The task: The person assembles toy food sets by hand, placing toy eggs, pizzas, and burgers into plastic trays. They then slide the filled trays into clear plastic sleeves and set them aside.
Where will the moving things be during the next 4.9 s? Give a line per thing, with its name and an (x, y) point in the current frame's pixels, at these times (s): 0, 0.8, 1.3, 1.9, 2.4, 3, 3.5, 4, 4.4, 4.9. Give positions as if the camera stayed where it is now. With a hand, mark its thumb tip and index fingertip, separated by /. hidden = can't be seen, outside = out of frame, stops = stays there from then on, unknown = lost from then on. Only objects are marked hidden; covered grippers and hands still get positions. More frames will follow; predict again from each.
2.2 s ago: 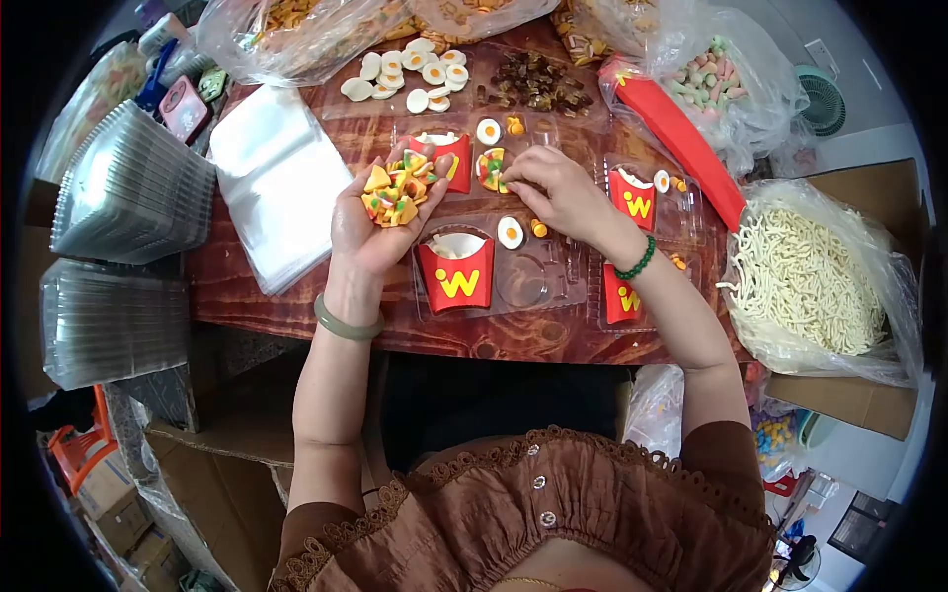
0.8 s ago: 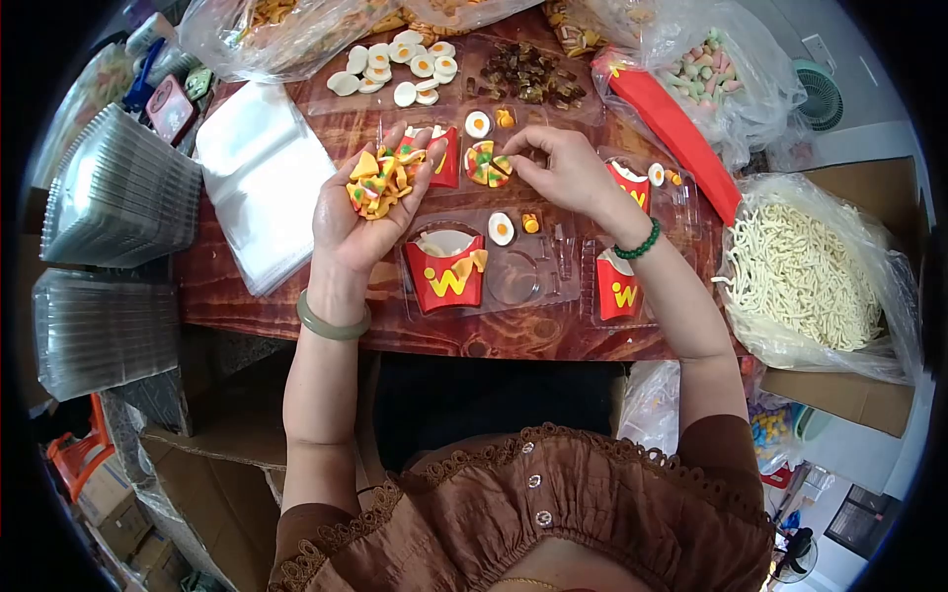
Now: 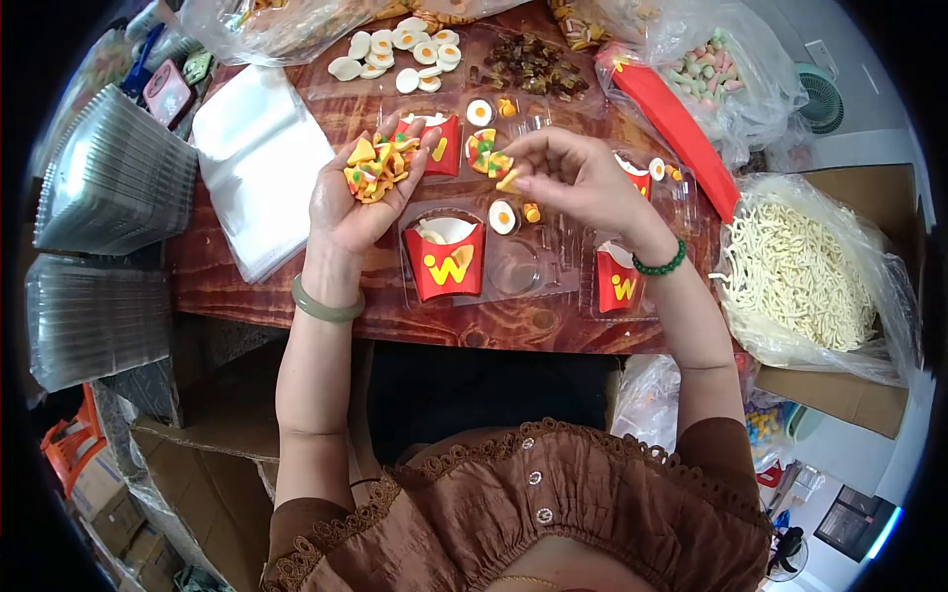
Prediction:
handful of toy pizza slices: (379, 167) (379, 168) (380, 170) (412, 281) (470, 327) stops
toy pizza slice: (508, 181) (500, 162) stops
toy pizza slice: hidden hidden hidden hidden hidden (500, 298) (506, 261) (502, 256) (505, 263) hidden
left hand: (359, 138)/(396, 114) (359, 140)/(396, 115) (356, 143)/(395, 118) (388, 239)/(432, 208) (452, 294)/(488, 272) (450, 288)/(492, 266) (463, 293)/(505, 280) (462, 289)/(499, 272) stops
right hand: (519, 185)/(510, 170) (510, 150)/(505, 142) (496, 203)/(490, 186) (530, 270)/(532, 259) (532, 255)/(523, 243) (520, 299)/(508, 283) (517, 259)/(518, 249) (523, 264)/(519, 252) (519, 268)/(513, 258) (521, 268)/(522, 258)

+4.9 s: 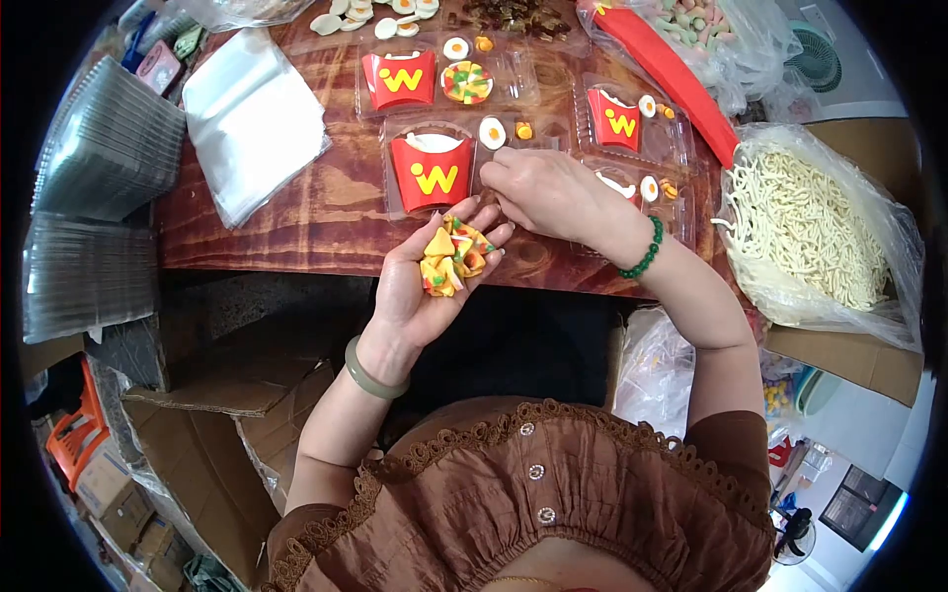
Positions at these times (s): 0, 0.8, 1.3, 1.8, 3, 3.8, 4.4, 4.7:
handful of toy pizza slices: (453, 256) (498, 253) (534, 260) (475, 268) (461, 252) (461, 268) (442, 265) (445, 267)
toy pizza slice: hidden (511, 201) (551, 209) (507, 177) (476, 173) (475, 182) stops
toy pizza slice: hidden hidden hidden hidden (482, 228) (501, 193) (485, 200) (481, 193)
left hand: (432, 212)/(476, 198) (502, 199)/(533, 201) (541, 209)/(573, 210) (478, 215)/(511, 211) (450, 203)/(488, 193) (449, 222)/(488, 208) (425, 220)/(464, 206) (430, 224)/(468, 210)
right hand: (502, 192)/(502, 181) (577, 154)/(574, 164) (688, 364)/(696, 343) (514, 189)/(507, 176) (491, 173)/(491, 157) (521, 195)/(510, 186) (504, 200)/(497, 191) (498, 193)/(487, 188)

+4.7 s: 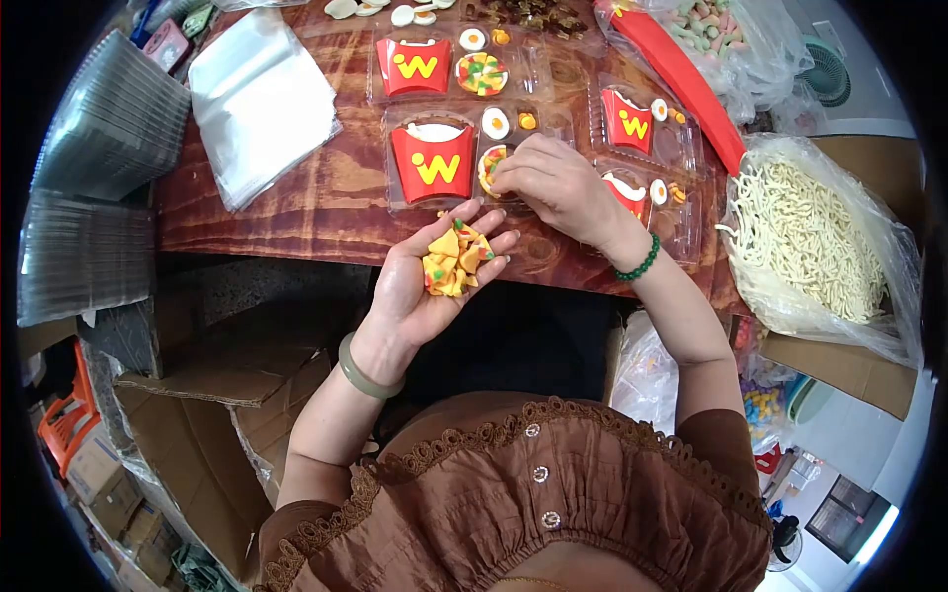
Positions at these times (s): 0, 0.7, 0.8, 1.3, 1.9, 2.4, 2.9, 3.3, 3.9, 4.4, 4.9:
handful of toy pizza slices: (455, 259) (453, 265) (447, 271) (453, 275) (461, 281) (578, 301) (497, 277) (453, 262) stops
toy pizza slice: hidden hidden hidden hidden hidden hidden (554, 279) (531, 200) (519, 200) (511, 200) (511, 200)
toy pizza slice: hidden hidden hidden hidden hidden hidden hidden hidden (486, 235) (521, 187) (527, 176)
right hand: (512, 187)/(502, 182) (490, 177)/(497, 169) (496, 172)/(502, 166) (451, 238)/(445, 225) (697, 350)/(696, 343) (689, 349)/(696, 337) (574, 281)/(575, 270) (533, 189)/(535, 182) (513, 224)/(503, 204) (534, 183)/(534, 177) (552, 169)/(538, 163)

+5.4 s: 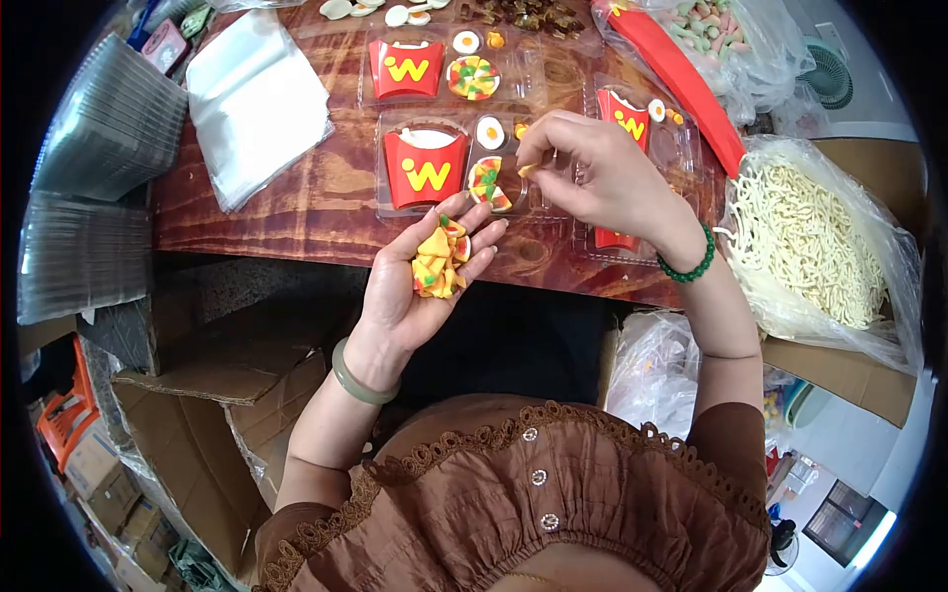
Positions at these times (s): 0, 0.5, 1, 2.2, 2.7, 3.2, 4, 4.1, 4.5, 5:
handful of toy pizza slices: (440, 258) (439, 258) (451, 253) (517, 240) (614, 165) (602, 143) (632, 157) (628, 154) (610, 145) (603, 145)
toy pizza slice: (526, 170) (512, 195) hidden hidden hidden hidden hidden hidden hidden hidden
toy pizza slice: (462, 249) (462, 249) (479, 240) (525, 173) hidden hidden hidden hidden hidden hidden
toy pizza slice: hidden hidden hidden (542, 208) (668, 138) stops
toy pizza slice: hidden hidden hidden hidden hidden hidden (658, 140) (672, 137) (685, 146) (659, 135)
left hand: (432, 208)/(468, 194) (431, 211)/(469, 194) (437, 203)/(481, 181) (512, 180)/(559, 188) (619, 123)/(648, 134) (606, 105)/(627, 115) (635, 115)/(663, 129) (633, 114)/(662, 128) (615, 109)/(640, 119) (609, 110)/(629, 120)
right hand: (541, 174)/(535, 161) (535, 200)/(522, 186) (510, 231)/(506, 216) (564, 205)/(555, 189) (678, 137)/(679, 138) (668, 143)/(674, 147) (670, 161)/(671, 143) (687, 163)/(687, 148) (692, 161)/(696, 152) (664, 146)/(667, 141)

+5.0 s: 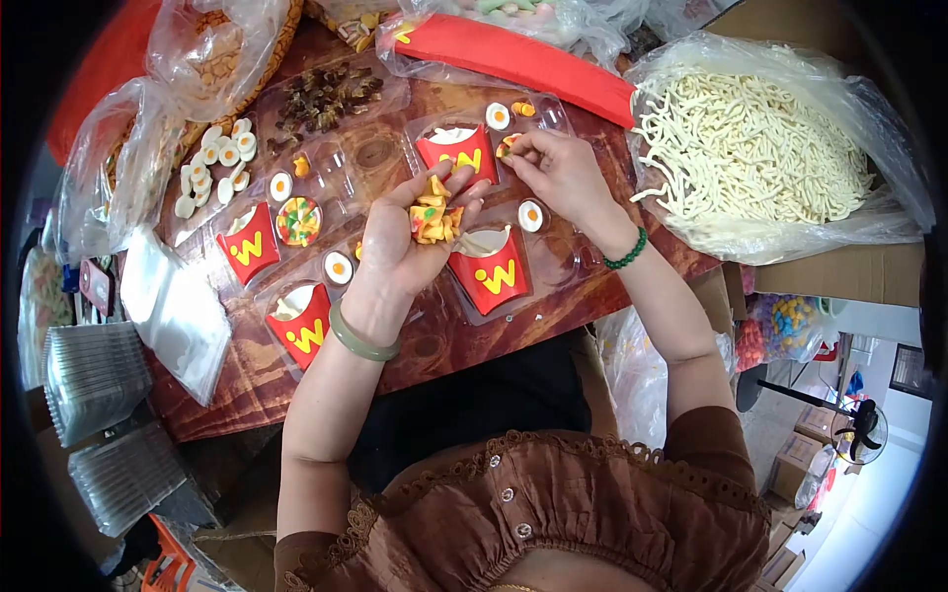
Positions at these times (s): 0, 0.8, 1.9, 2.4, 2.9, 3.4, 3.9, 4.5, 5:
handful of toy pizza slices: (436, 213) (457, 221) (439, 205) (448, 200) (441, 200) (494, 268) (536, 332) (492, 290) (443, 219)
toy pizza slice: hidden (490, 196) (499, 164) (504, 157) stops
toy pizza slice: hidden hidden hidden (471, 220) (528, 177) (534, 231) (586, 300) (537, 248) (528, 157)
left hand: (421, 175)/(452, 164) (439, 172)/(482, 167) (426, 168)/(459, 158) (429, 163)/(459, 148) (426, 157)/(455, 145) (516, 211)/(534, 212) (564, 279)/(588, 278) (511, 220)/(535, 232) (449, 159)/(468, 163)
right hand: (511, 161)/(514, 151) (505, 185)/(499, 178) (513, 162)/(509, 151) (488, 231)/(481, 214) (547, 185)/(540, 170) (543, 221)/(527, 204) (704, 324)/(695, 337) (550, 243)/(544, 230) (533, 145)/(530, 145)

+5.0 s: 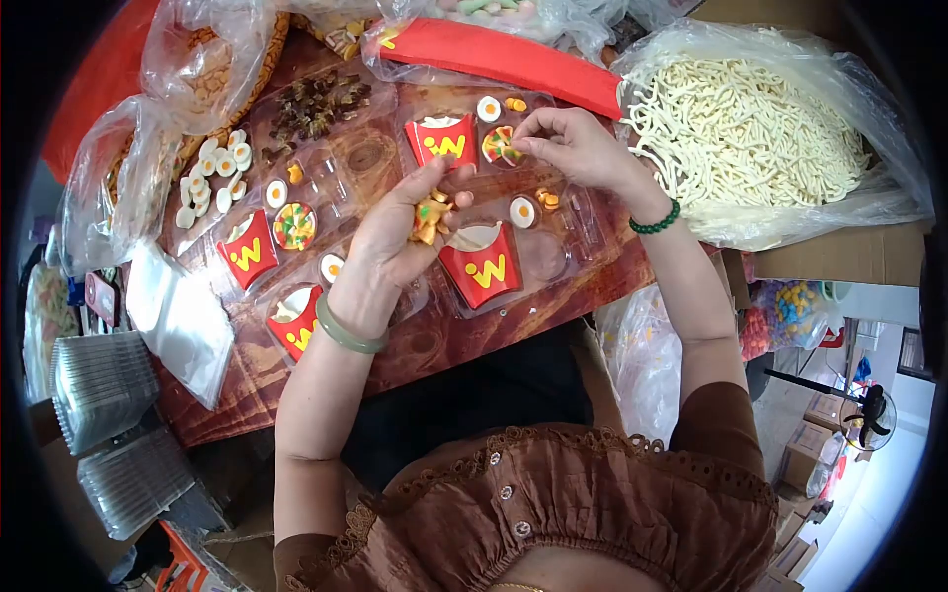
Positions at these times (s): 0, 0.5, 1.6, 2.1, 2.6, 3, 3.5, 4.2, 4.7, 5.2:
handful of toy pizza slices: (431, 218) (418, 197) (421, 189) (455, 203) (444, 200) (436, 193) (434, 193) (456, 196) (472, 218) (451, 219)
toy pizza slice: hidden hidden hidden (476, 174) (517, 145) (513, 151) (513, 155) hidden hidden (518, 158)
toy pizza slice: hidden hidden hidden hidden hidden hidden hidden (476, 193) (502, 162) (518, 142)
left hand: (434, 159)/(453, 161) (412, 151)/(427, 144) (402, 146)/(431, 140) (435, 160)/(470, 148) (432, 156)/(462, 145) (423, 155)/(450, 146) (420, 154)/(446, 149) (441, 155)/(475, 146) (489, 170)/(496, 160) (450, 169)/(471, 163)
right hand: (516, 140)/(514, 141) (513, 157)/(509, 149) (501, 133)/(500, 124) (493, 174)/(491, 163) (536, 141)/(526, 130) (520, 146)/(514, 135) (533, 165)/(524, 156) (493, 192)/(492, 179) (520, 172)/(511, 158) (529, 135)/(522, 123)

